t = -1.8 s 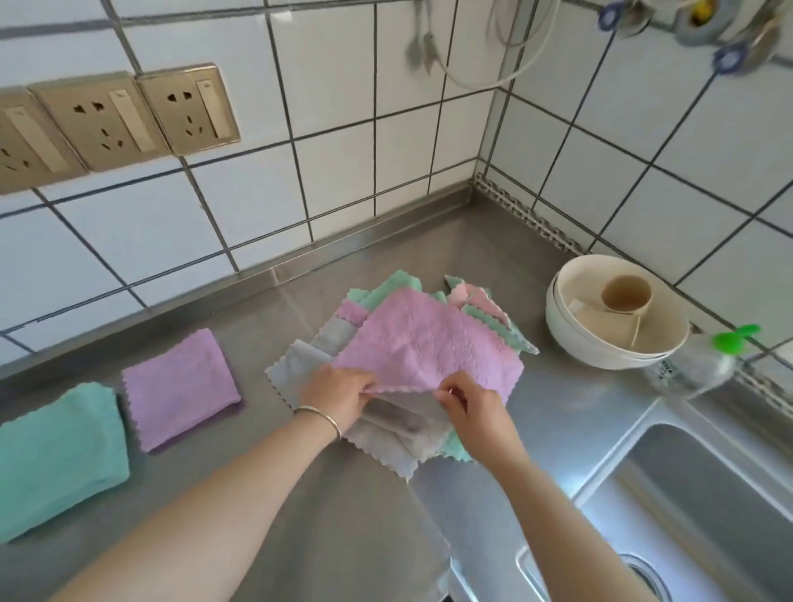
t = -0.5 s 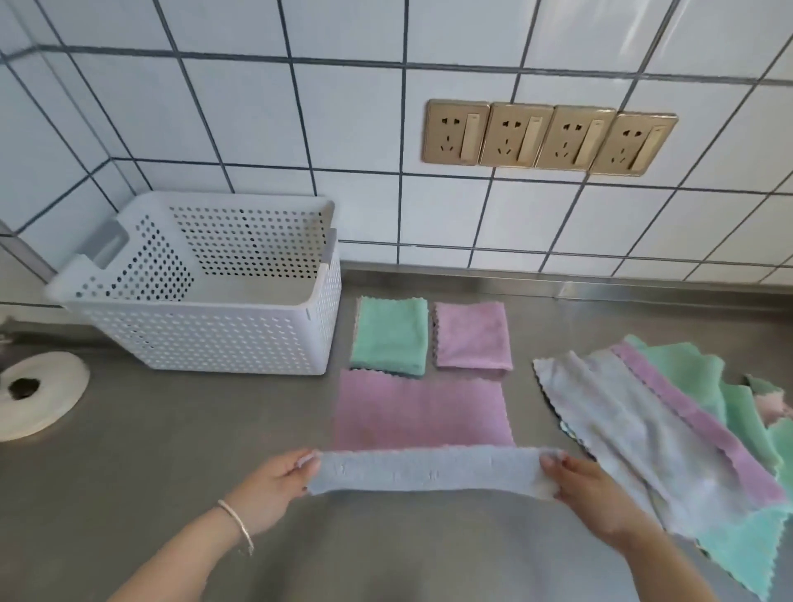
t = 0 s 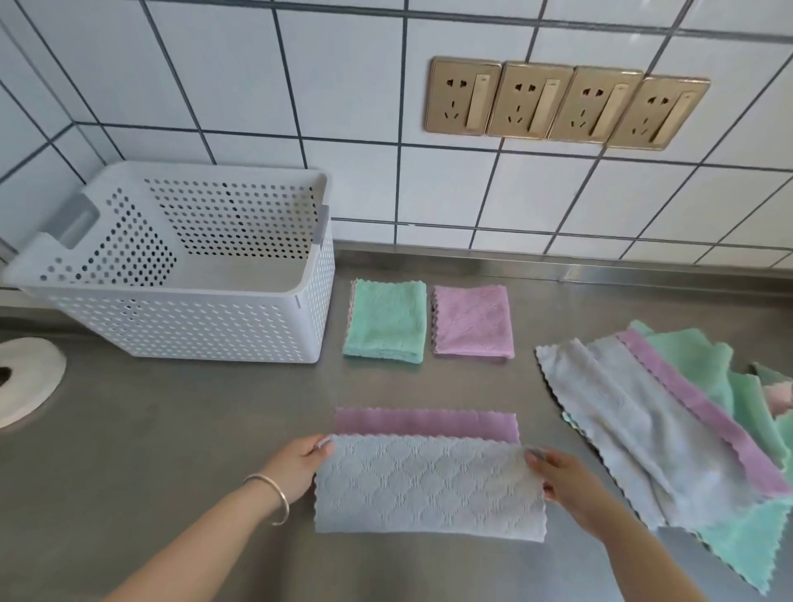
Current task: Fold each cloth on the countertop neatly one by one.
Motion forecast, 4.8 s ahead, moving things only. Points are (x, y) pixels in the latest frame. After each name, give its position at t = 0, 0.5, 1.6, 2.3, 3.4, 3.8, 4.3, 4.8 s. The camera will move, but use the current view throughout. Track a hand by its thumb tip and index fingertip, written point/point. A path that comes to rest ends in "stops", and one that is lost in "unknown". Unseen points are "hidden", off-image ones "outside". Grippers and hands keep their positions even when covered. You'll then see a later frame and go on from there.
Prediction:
purple and grey cloth: (429, 478) (429, 458) (427, 455) (370, 446) (378, 458) (426, 364) (475, 308) (473, 313)
left hand: (335, 442)/(342, 457) (337, 403)/(333, 424) (436, 485)/(417, 410) (352, 411)/(358, 416) (349, 439)/(323, 438) (395, 344)/(378, 330) (461, 328)/(442, 287) (482, 364)/(492, 332)
right hand: (527, 461)/(518, 467) (508, 420)/(508, 431) (509, 489)/(514, 501) (378, 537)/(382, 450) (414, 470)/(421, 470) (462, 378)/(464, 384) (507, 318)/(511, 324) (580, 433)/(583, 437)

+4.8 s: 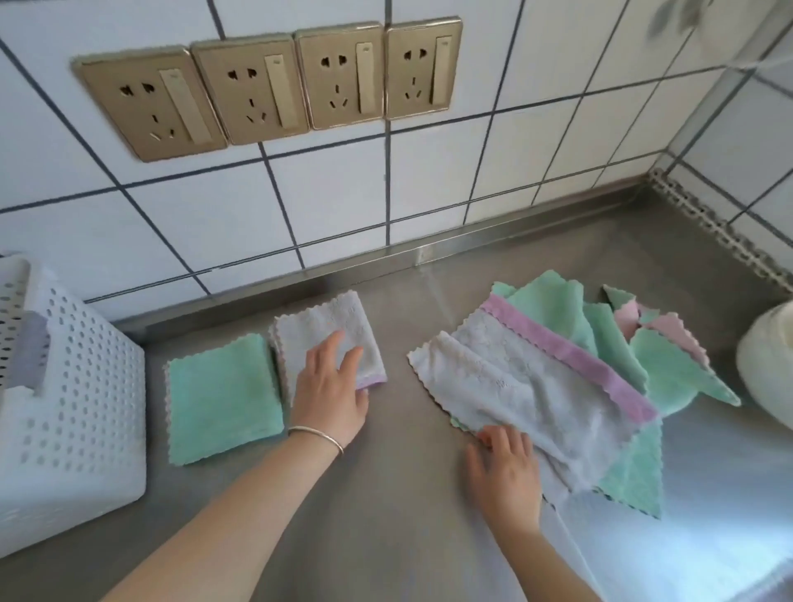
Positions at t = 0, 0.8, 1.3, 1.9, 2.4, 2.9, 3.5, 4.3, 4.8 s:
grey and purple cloth: (533, 391) (541, 386) (514, 412) (307, 463) (352, 584) (347, 526) (346, 520) (341, 516) (294, 521)
left hand: (355, 413)/(354, 369) (506, 414)/(513, 411) (378, 368)/(391, 389) outside outside (207, 546)/(202, 578) (209, 522)/(220, 513) (354, 595)/(333, 510) (278, 531)/(287, 549)
right hand: (476, 448)/(481, 449) (629, 444)/(631, 452) (730, 417)/(710, 396) (454, 526)/(412, 444) outside (423, 466)/(428, 477) (415, 459)/(427, 474) (430, 539)/(458, 527) outside

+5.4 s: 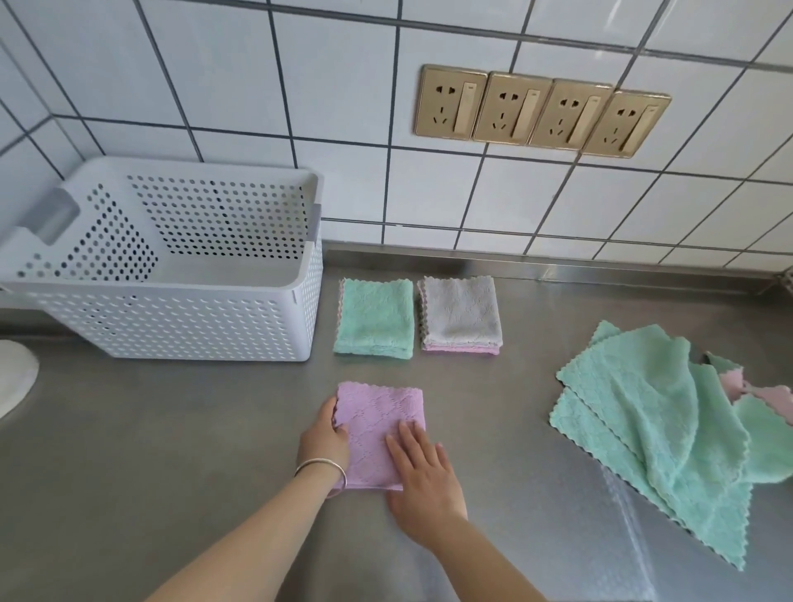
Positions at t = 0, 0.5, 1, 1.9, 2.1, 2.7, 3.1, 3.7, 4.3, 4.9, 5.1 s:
grey and purple cloth: (377, 436) (380, 440) (387, 331) (371, 319) (368, 317) (373, 311) stops
green and pink cloth: (654, 410) (654, 410) (654, 410) (654, 410) (654, 410) (654, 410) (656, 389) (661, 351) (457, 370) (425, 479) (424, 462)
left hand: (341, 427)/(336, 395) (347, 429)/(330, 428) (362, 316)/(344, 291) (367, 318)/(343, 289) (365, 311)/(343, 287) (593, 450)/(605, 423) (616, 445)/(632, 428) (593, 267)/(597, 273) (331, 344)/(344, 358) (317, 468)/(318, 482) (326, 417)/(328, 429)
right hand: (385, 506)/(390, 446) (414, 442)/(430, 430) (420, 331)/(423, 336) (400, 312)/(399, 281) (404, 308)/(408, 284) (652, 486)/(652, 471) (708, 458)/(698, 458) outside (599, 367)/(552, 379) (518, 480)/(509, 494) (508, 434)/(510, 454)

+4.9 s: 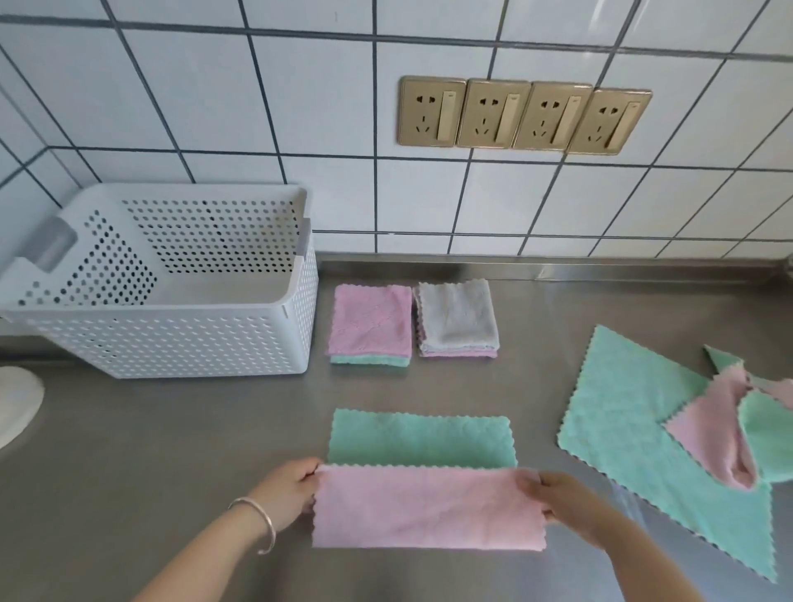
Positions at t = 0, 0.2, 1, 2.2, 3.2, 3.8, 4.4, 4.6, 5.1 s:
green and pink cloth: (426, 487) (425, 469) (425, 463) (381, 450) (376, 459) (372, 458) (408, 385) (447, 310) (459, 310)
left hand: (317, 480)/(318, 494) (326, 428)/(328, 439) (347, 427)/(336, 411) (363, 430)/(367, 409) (341, 448)/(330, 439) (335, 433)/(325, 441) (382, 357)/(363, 363) (429, 311)/(417, 276) (451, 326)/(429, 294)
right hand: (519, 484)/(511, 498) (508, 438)/(512, 457) (523, 441)/(533, 449) (385, 537)/(396, 449) (380, 526)/(394, 470) (374, 485)/(389, 466) (443, 383)/(449, 399) (480, 309)/(483, 320) (490, 310)/(498, 310)

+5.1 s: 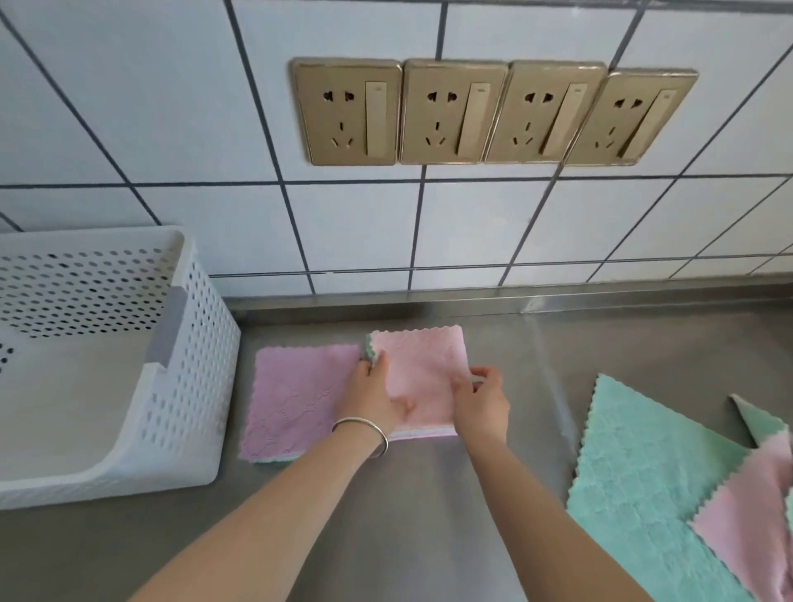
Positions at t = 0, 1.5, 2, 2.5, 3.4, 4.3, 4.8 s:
green and pink cloth: (756, 515) outside (790, 503) outside (368, 588) outside outside
left hand: (411, 399)/(383, 351) (733, 593)/(734, 543) (751, 577)/(752, 535) outside outside (258, 592)/(248, 569) (261, 565)/(248, 564)
right hand: (462, 375)/(474, 370) outside outside outside outside outside (497, 577)/(503, 581)

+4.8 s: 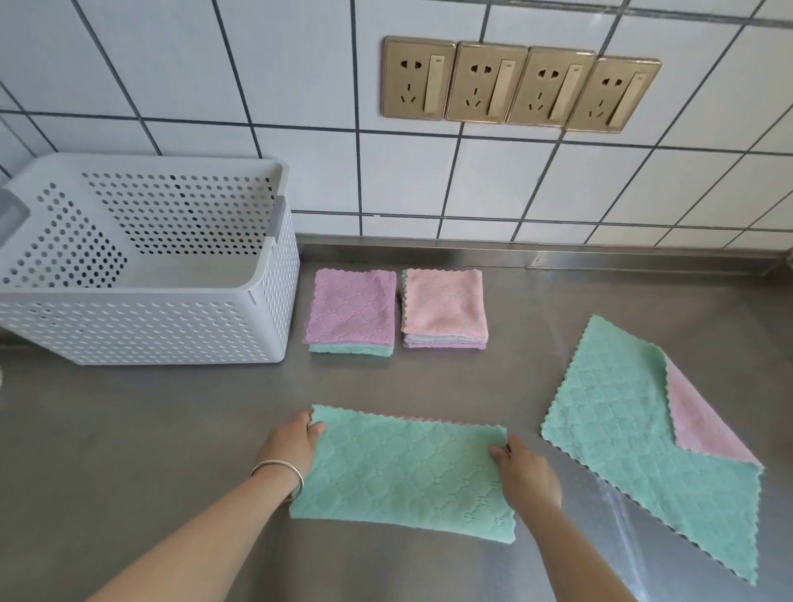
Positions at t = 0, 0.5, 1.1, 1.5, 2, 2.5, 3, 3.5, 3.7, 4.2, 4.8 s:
green and pink cloth: (404, 473) (404, 467) (401, 469) (370, 450) (351, 457) (354, 461) (355, 390) (355, 298) (354, 303) (348, 300) (348, 300)
green and pink quilted cloth: (657, 441) (657, 441) (657, 441) (657, 441) (657, 441) (657, 441) (657, 441) (657, 441) (657, 441) (646, 428) (591, 462)
left hand: (317, 419)/(305, 423) (322, 418)/(299, 423) (436, 508)/(437, 442) (415, 426)/(403, 449) (315, 438)/(316, 422) (318, 444)/(300, 439) (311, 372)/(300, 373) (333, 297)/(321, 273) (333, 305)/(320, 280) (393, 329)/(386, 297) (499, 486)/(493, 487)
right hand: (498, 442)/(503, 451) (499, 436)/(515, 454) (482, 501)/(500, 505) (396, 496)/(397, 477) (341, 550)/(360, 444) (365, 474)/(386, 440) (387, 389)/(399, 387) (379, 297)/(398, 286) (378, 305)/(395, 295) (511, 431)/(522, 413) (514, 470)/(514, 478)

